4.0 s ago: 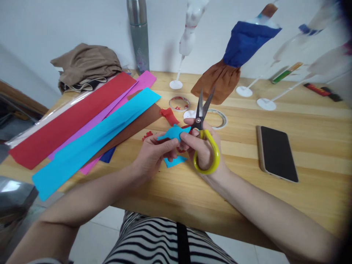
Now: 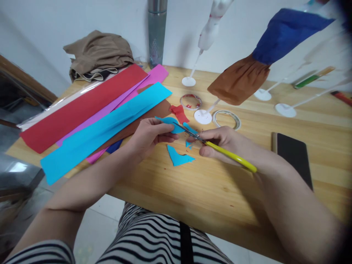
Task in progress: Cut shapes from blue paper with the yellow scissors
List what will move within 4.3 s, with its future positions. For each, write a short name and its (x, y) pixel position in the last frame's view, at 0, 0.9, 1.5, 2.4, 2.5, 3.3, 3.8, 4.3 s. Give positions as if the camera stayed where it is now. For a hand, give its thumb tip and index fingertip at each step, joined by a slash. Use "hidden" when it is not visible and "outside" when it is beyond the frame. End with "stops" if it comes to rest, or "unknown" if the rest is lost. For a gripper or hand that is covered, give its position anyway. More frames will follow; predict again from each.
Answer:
yellow-handled scissors: (211, 145) (210, 145) (210, 144) (224, 137) (224, 138) (209, 146) (208, 146) (205, 147)
small blue paper piece: (173, 125) (173, 125) (172, 125) (175, 125) (175, 125) (177, 129) stops
left hand: (179, 125)/(175, 129) (178, 125)/(175, 128) (176, 124)/(173, 127) (182, 126)/(174, 129) (182, 126)/(174, 129) (183, 128)/(177, 133) (183, 129)/(178, 134) (183, 132)/(179, 135)
right hand: (190, 156)/(193, 155) (190, 156)/(194, 153) (189, 157)/(195, 155) (207, 144)/(200, 144) (207, 145)/(198, 143) (185, 154)/(188, 150) (185, 152)/(187, 150) (183, 156)/(183, 149)

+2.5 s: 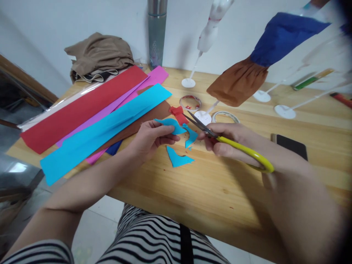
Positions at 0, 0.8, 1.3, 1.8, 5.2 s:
yellow-handled scissors: (223, 139) (208, 147) (207, 148) (204, 149) (203, 145)
left hand: (181, 127)/(173, 130) (182, 129)/(176, 135) stops
right hand: (206, 147)/(197, 145) (184, 155)/(187, 151) (184, 153)/(186, 151) (182, 157)/(182, 151) (184, 150)/(182, 150)

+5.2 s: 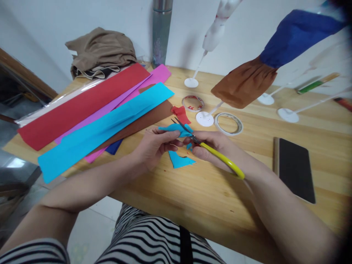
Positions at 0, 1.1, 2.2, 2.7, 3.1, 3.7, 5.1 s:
yellow-handled scissors: (206, 147) (206, 147) (225, 134) (219, 137) (217, 136) (205, 149) (202, 144)
small blue paper piece: (178, 131) (178, 131) (184, 137) (185, 140) (183, 134) (180, 133) (179, 132)
left hand: (186, 132)/(180, 135) (185, 131)/(181, 135) (191, 140)/(185, 143) (192, 142)/(185, 146) (191, 137)/(185, 140) (192, 139)/(187, 137) (185, 140)/(182, 138)
right hand: (187, 151)/(183, 151) (182, 156)/(185, 150) (188, 141)/(194, 125) (188, 141)/(190, 128) (193, 141)/(192, 131) (183, 156)/(180, 138) (186, 147)/(183, 135)

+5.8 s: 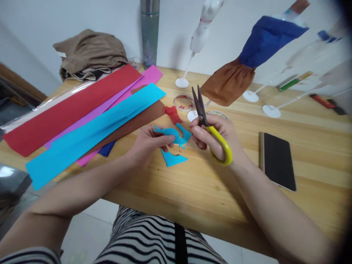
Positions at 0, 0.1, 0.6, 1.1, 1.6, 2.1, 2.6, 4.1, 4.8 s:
yellow-handled scissors: (208, 128) (206, 127) (195, 138) (199, 130) (200, 131) (199, 132) (198, 132) (193, 146) (191, 149)
small blue paper piece: (175, 136) (176, 137) (176, 144) (179, 138) (179, 139) (179, 139) (178, 139) (169, 127) (169, 129)
left hand: (183, 139)/(173, 141) (183, 141)/(174, 142) (184, 150)/(178, 151) (188, 145)/(173, 144) (191, 144)/(172, 143) (191, 146)/(173, 147) (187, 145)/(172, 147) (173, 128)/(158, 140) (171, 130)/(160, 142)
right hand: (185, 127)/(190, 128) (181, 132)/(188, 128) (172, 143)/(175, 133) (178, 137)/(181, 126) (176, 139)/(180, 126) (173, 141)/(181, 128) (172, 140)/(181, 129) (176, 148)/(171, 147) (171, 154)/(166, 146)

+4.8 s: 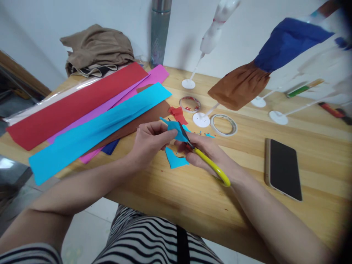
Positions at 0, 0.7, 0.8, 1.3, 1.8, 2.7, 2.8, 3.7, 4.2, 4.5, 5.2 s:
left hand: (179, 132)/(167, 143) (177, 130)/(164, 141) (177, 130)/(164, 141) (177, 132)/(166, 141) (177, 133)/(166, 141) (178, 131)/(165, 141) (178, 131)/(164, 141) (180, 130)/(163, 140) (183, 129)/(163, 140) (185, 129)/(163, 140) (186, 130)/(164, 140)
right hand: (178, 156)/(171, 148) (176, 156)/(177, 150) stops

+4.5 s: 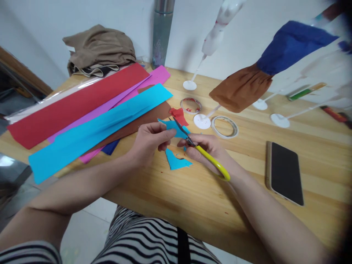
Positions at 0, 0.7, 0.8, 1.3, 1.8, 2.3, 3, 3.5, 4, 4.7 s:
left hand: (185, 131)/(164, 141) (187, 131)/(164, 142) (186, 132)/(163, 142) (181, 131)/(165, 141) (180, 132)/(165, 141) (180, 132)/(165, 141) (179, 133)/(165, 141) (179, 133)/(165, 141) (179, 131)/(175, 132) (177, 131)/(168, 137)
right hand: (176, 154)/(179, 150) (180, 151)/(178, 151) (180, 151)/(179, 151) (180, 154)/(180, 153) (180, 156)/(181, 154) (179, 156)/(182, 154) (181, 156)/(183, 156) (181, 157)/(184, 156) (180, 155)/(185, 154) (178, 156)/(187, 158)

